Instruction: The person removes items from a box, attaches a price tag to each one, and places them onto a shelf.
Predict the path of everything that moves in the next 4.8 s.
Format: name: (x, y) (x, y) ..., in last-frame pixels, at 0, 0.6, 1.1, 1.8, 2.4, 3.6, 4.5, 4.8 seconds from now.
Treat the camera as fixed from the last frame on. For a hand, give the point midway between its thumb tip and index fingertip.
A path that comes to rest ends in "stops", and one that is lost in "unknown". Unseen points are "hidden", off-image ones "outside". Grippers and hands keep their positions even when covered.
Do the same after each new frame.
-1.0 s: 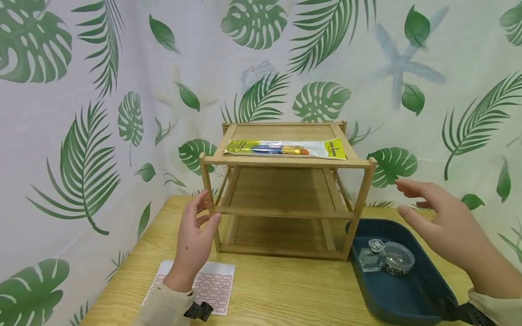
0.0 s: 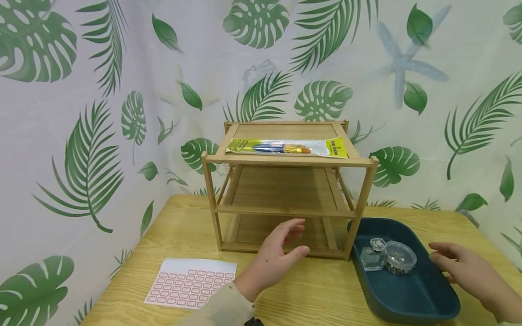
clear glass perfume bottle: (374, 257) (374, 257) (374, 257) (379, 256) (379, 267) (372, 251) (310, 259) (303, 263)
left hand: (312, 227) (351, 240) (374, 244) (384, 246) (384, 255) (374, 238) (318, 246) (310, 250)

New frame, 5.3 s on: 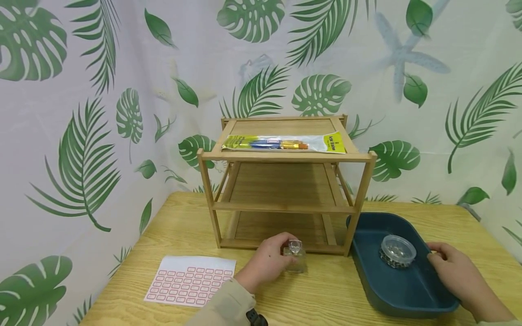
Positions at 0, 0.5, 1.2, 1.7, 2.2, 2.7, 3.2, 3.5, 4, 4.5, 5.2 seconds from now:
sheet of red-bordered price labels: (192, 282) (192, 282) (192, 282) (192, 282) (192, 282) (192, 282) (192, 282) (195, 281) (195, 281) (196, 283) (211, 278)
left hand: (304, 244) (304, 242) (286, 240) (261, 240) (225, 243) (197, 249) (189, 259) (189, 261) (191, 261) (194, 259) (212, 254)
right hand: (421, 240) (422, 236) (364, 234) (310, 249) (269, 257) (243, 263) (238, 264) (237, 266) (238, 268) (243, 273) (258, 272)

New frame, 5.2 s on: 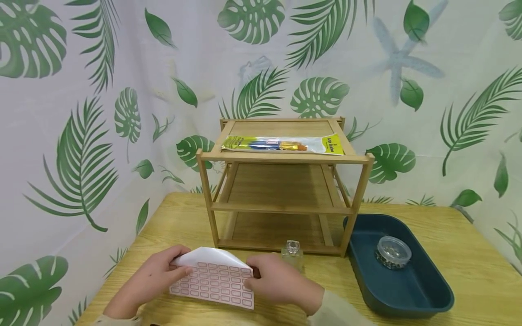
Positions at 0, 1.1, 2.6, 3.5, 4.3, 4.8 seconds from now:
sheet of red-bordered price labels: (213, 277) (290, 268) (292, 279) (295, 283) (297, 285) (289, 287)
left hand: (209, 254) (284, 244) (307, 253) (304, 257) (297, 256) (291, 260)
right hand: (256, 272) (325, 253) (301, 266) (303, 265) (310, 267) (312, 259)

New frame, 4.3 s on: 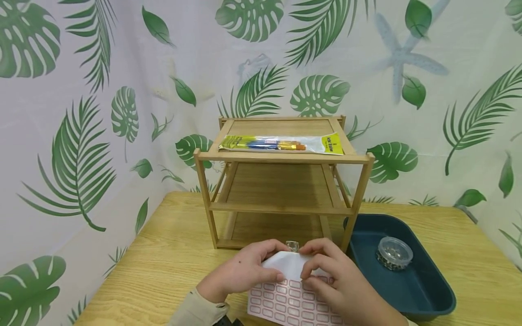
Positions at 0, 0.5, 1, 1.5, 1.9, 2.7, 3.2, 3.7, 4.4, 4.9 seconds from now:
clear glass perfume bottle: (293, 247) (293, 247) (293, 247) (293, 247) (293, 247) (293, 247) (293, 247) (293, 247) (286, 257) (287, 256)
sheet of red-bordered price labels: (290, 292) (282, 294) (260, 300) (203, 293) (191, 289) (192, 282) stops
small red-bordered price sticker: hidden (308, 271) (308, 271) (309, 268) (308, 271) (305, 272) (301, 270) (296, 270) (292, 268) (292, 267)
left hand: (296, 257) (289, 261) (258, 261) (215, 257) (202, 257) (215, 247) (251, 247) (281, 249) (294, 249) (295, 248)
right hand: (309, 268) (311, 260) (311, 260) (311, 256) (313, 258) (312, 260) (308, 259) (303, 260) stops

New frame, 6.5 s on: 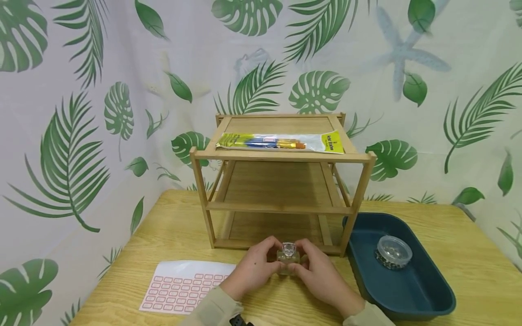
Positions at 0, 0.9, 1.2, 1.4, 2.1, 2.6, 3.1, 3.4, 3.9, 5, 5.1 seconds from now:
clear glass perfume bottle: (288, 259) (286, 262) (286, 262) (286, 261) (286, 262) (285, 264) (281, 248) (280, 223) (279, 191) (277, 185) (277, 185)
small red-bordered price sticker: (285, 266) (284, 267) (285, 266) (284, 266) (285, 266) (284, 268) (279, 252) (277, 226) (276, 193) (276, 188) (275, 187)
left hand: (292, 249) (269, 227) (248, 211) (230, 197) (217, 180) stops
right hand: (294, 248) (294, 251) (294, 251) (294, 251) (293, 250) (293, 252) (291, 237) (291, 214) (289, 186) (287, 179) (288, 179)

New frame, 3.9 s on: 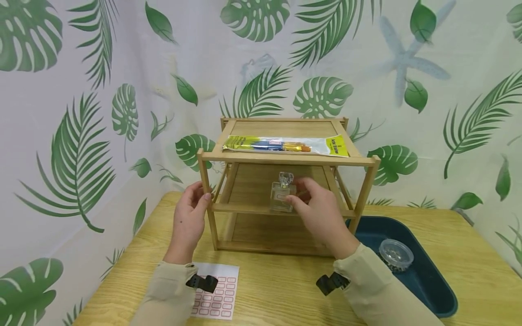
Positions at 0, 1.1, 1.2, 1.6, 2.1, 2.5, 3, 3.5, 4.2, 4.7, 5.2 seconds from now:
left hand: (221, 186) (221, 186) (221, 186) (220, 187) (223, 198) (252, 207) (296, 224) (339, 235) (387, 246) (403, 252) (406, 260)
right hand: (293, 188) (291, 182) (292, 182) (300, 188) (327, 203) (366, 217) (406, 230) (420, 243) stops

